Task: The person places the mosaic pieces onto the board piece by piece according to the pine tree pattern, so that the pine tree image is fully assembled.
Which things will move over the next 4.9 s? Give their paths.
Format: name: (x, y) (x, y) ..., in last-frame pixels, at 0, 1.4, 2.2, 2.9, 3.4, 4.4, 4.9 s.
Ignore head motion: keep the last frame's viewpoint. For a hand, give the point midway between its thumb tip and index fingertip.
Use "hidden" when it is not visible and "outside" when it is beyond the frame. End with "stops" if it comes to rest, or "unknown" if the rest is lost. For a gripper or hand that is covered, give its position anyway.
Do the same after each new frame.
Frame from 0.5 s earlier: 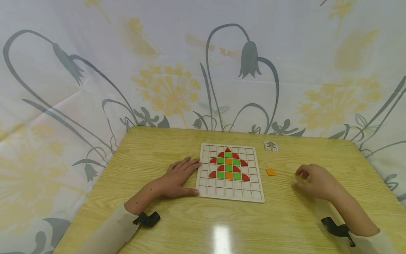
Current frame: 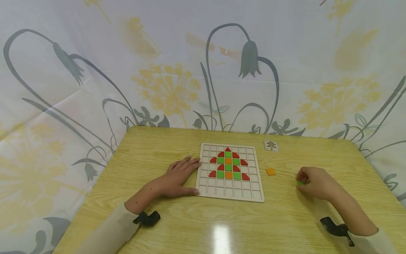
green square mosaic tile: (300, 184) (268, 182) (246, 179) (237, 181) (231, 182) stops
right hand: (298, 182) (268, 179) (248, 177) (239, 178) (233, 179) (248, 175) (265, 168)

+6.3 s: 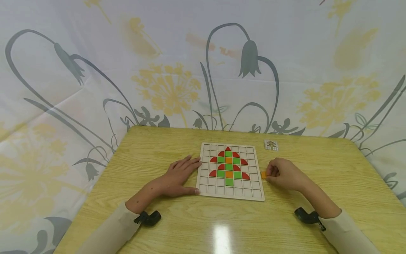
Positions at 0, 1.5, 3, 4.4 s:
orange square mosaic tile: (265, 175) (256, 179) (229, 189) (230, 190)
right hand: (267, 176) (257, 178) (230, 188) (235, 185)

